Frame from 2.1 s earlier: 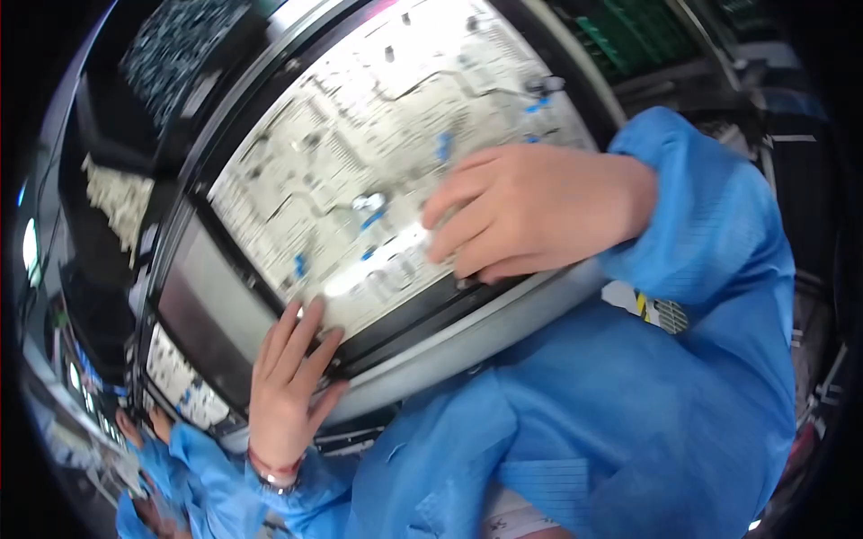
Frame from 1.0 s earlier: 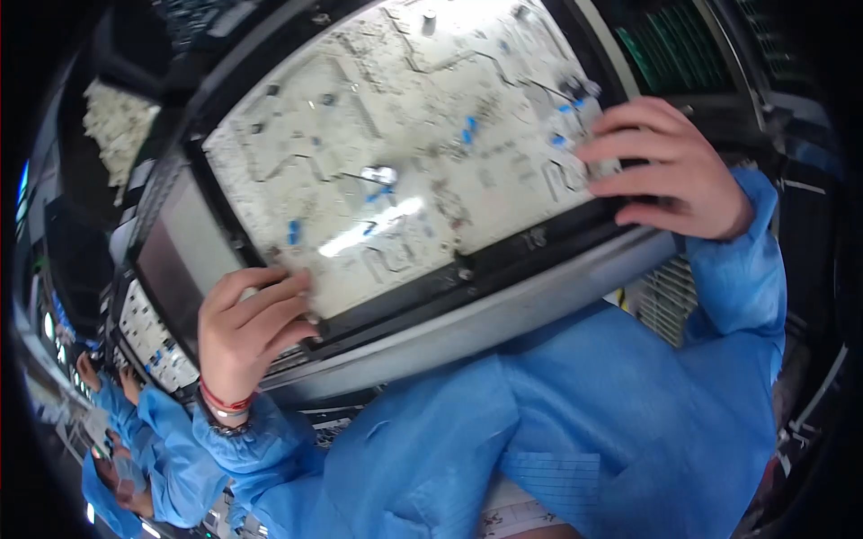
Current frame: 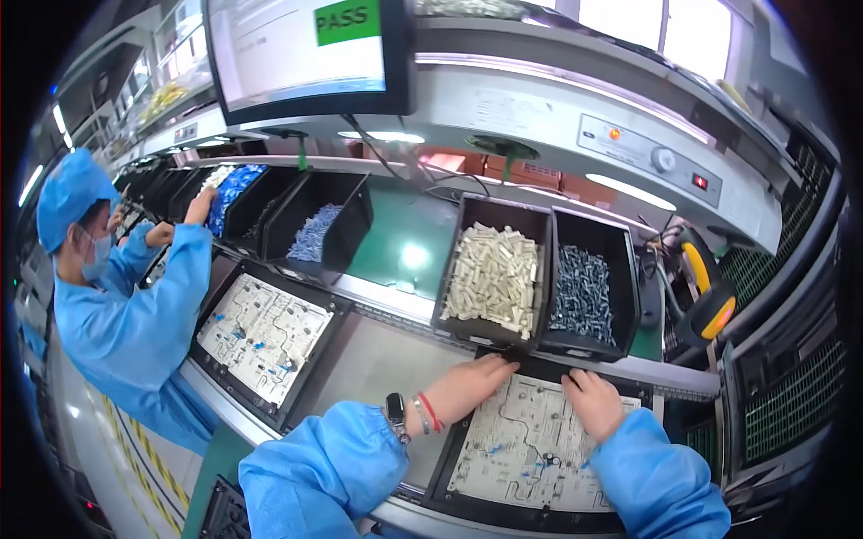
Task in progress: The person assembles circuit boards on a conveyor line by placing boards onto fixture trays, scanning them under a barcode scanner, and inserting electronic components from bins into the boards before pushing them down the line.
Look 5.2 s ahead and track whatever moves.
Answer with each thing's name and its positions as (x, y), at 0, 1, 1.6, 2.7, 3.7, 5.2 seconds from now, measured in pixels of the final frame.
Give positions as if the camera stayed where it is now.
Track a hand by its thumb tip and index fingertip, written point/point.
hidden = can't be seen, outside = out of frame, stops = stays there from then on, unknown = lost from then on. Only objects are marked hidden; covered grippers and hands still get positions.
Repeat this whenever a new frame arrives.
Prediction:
left hand: (494, 389)/(517, 363) (496, 391)/(499, 388) (490, 390)/(500, 380) (470, 419)/(474, 353) (493, 254)/(491, 249) (578, 404)/(583, 389)
right hand: (573, 396)/(567, 380) (644, 405)/(645, 391) (637, 391)/(643, 391) (575, 302)/(574, 284) (611, 379)/(604, 371) (555, 475)/(557, 468)

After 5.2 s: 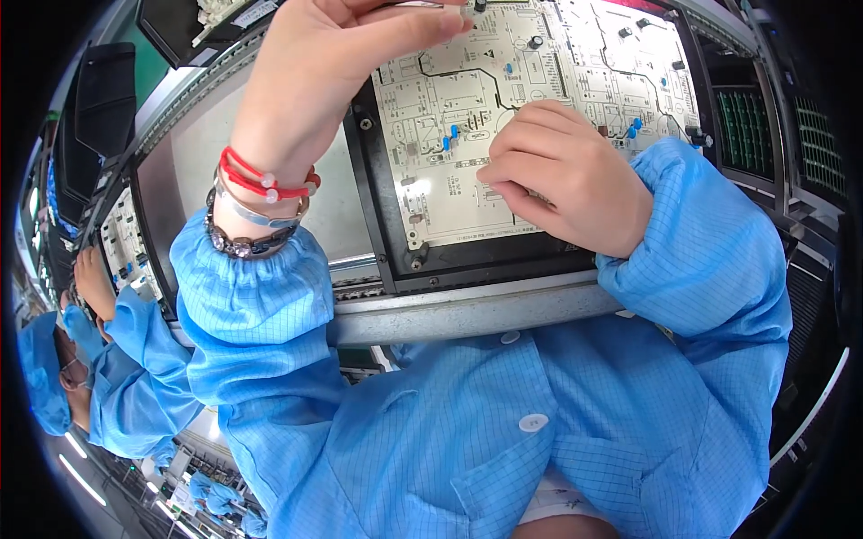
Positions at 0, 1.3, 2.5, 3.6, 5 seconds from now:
small dark capacitor: (483, 178) (402, 190) stops
small dark capacitor: hidden hidden outside (572, 172) (539, 167)
left hand: (455, 25)/outside (517, 110)/(535, 85) outside outside (568, 2)/outside

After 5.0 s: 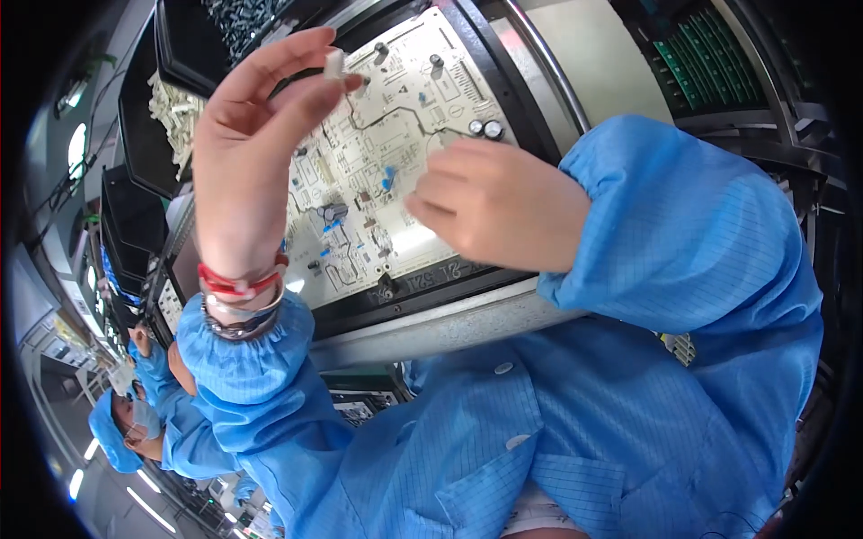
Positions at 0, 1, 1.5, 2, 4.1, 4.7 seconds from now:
white circuit board: (371, 168) (371, 168) (386, 148) (259, 235) (213, 298) (213, 298)
black fixture tray: (375, 175) (375, 175) (389, 154) (264, 240) (215, 302) (215, 302)
black fixture tray: (283, 525) (283, 525) (283, 525) (283, 525) (256, 489) (354, 289)
left hand: (317, 92)/(333, 37) (433, 111)/(439, 89) (272, 287)/(228, 230) (252, 382)/(239, 372) (241, 433)/(197, 440) (298, 242)/(327, 214)
right hand: (453, 218)/(435, 201) (468, 265)/(445, 246) (481, 81)/(520, 87) (312, 192)/(346, 163) (421, 305)/(401, 282) (638, 82)/(605, 109)

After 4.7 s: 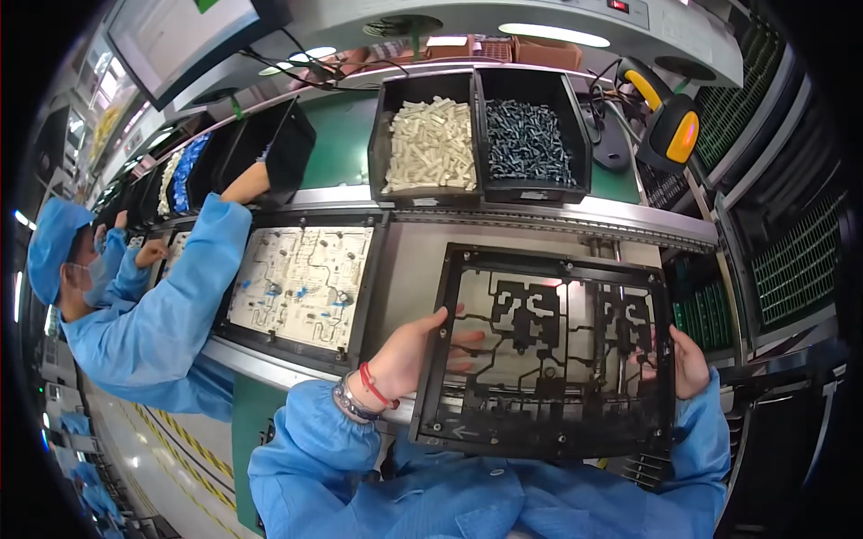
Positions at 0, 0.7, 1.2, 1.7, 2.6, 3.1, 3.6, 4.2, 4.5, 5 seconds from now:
black fixture tray: (550, 353) (570, 304) (627, 305) (615, 288) (596, 257) (604, 294) (611, 316) (597, 324) (592, 312) (593, 313)
white circuit board: hidden hidden hidden hidden hidden hidden (831, 313) (683, 252) (670, 227) (675, 229)
left hand: (442, 313)/(468, 311) (466, 276)/(481, 279) (516, 296)/(528, 304) (536, 301)/(548, 308) (497, 231)/(508, 235) (511, 283)/(515, 272) (500, 266)/(520, 272) (485, 304)/(511, 314) (482, 312)/(508, 320) (488, 320)/(511, 326)
right hand: (673, 322)/(651, 333) (674, 282)/(656, 290) (775, 321)/(774, 304) unknown

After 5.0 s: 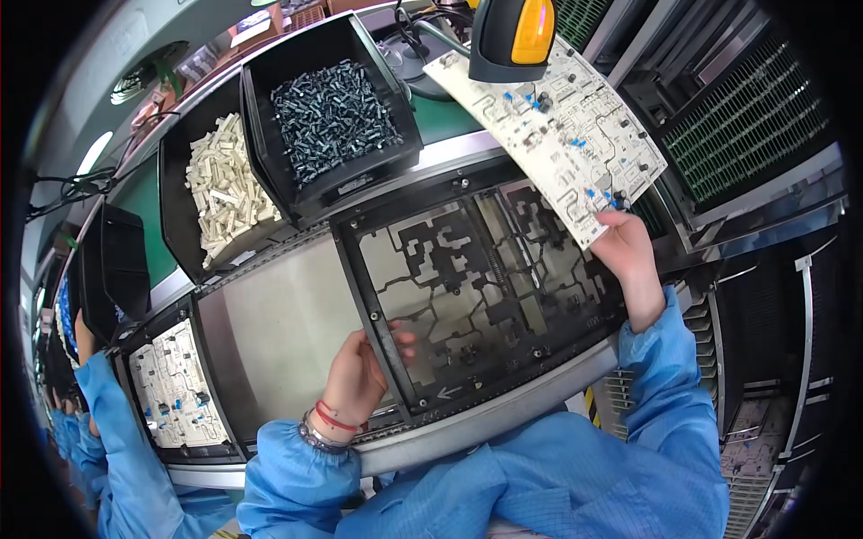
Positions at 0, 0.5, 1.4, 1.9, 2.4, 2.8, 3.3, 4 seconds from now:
black fixture tray: (479, 287) (463, 292) (454, 294) stops
white circuit board: (560, 132) (548, 66) (660, 188) (511, 250) (492, 270) (488, 258) (402, 375) (402, 375)
left hand: (368, 331)/(398, 324) (361, 326)/(392, 319) (317, 307)/(341, 290) (313, 329)/(305, 294) (368, 362)/(358, 318) (417, 359)/(402, 326) (281, 527)/(249, 531) outside
right hand: (596, 211)/(579, 182) (522, 141)/(522, 128) (713, 292)/(706, 271) (635, 267)/(624, 247) (609, 265)/(600, 232) (584, 271)/(592, 227) (328, 386)/(286, 366) (258, 494)/(238, 487)

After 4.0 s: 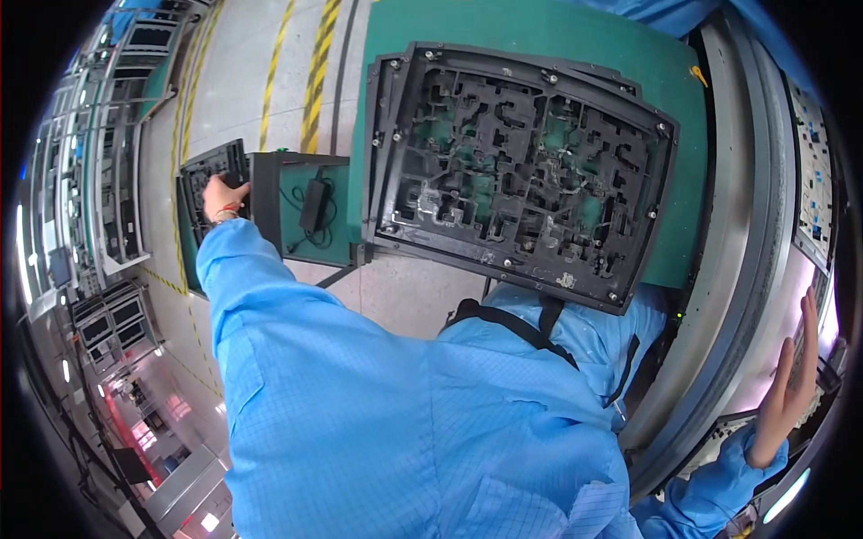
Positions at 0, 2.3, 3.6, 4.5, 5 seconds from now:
black fixture tray: (216, 191) (636, 193) hidden hidden hidden
left hand: (246, 185)/(224, 177) (555, 274)/(624, 261) (721, 444)/(725, 455) (725, 435)/(721, 450) (725, 431)/(724, 441)
right hand: (792, 341)/(804, 300) (755, 519)/(772, 494) (700, 489)/(711, 482) (697, 473)/(698, 478) (687, 470)/(688, 472)

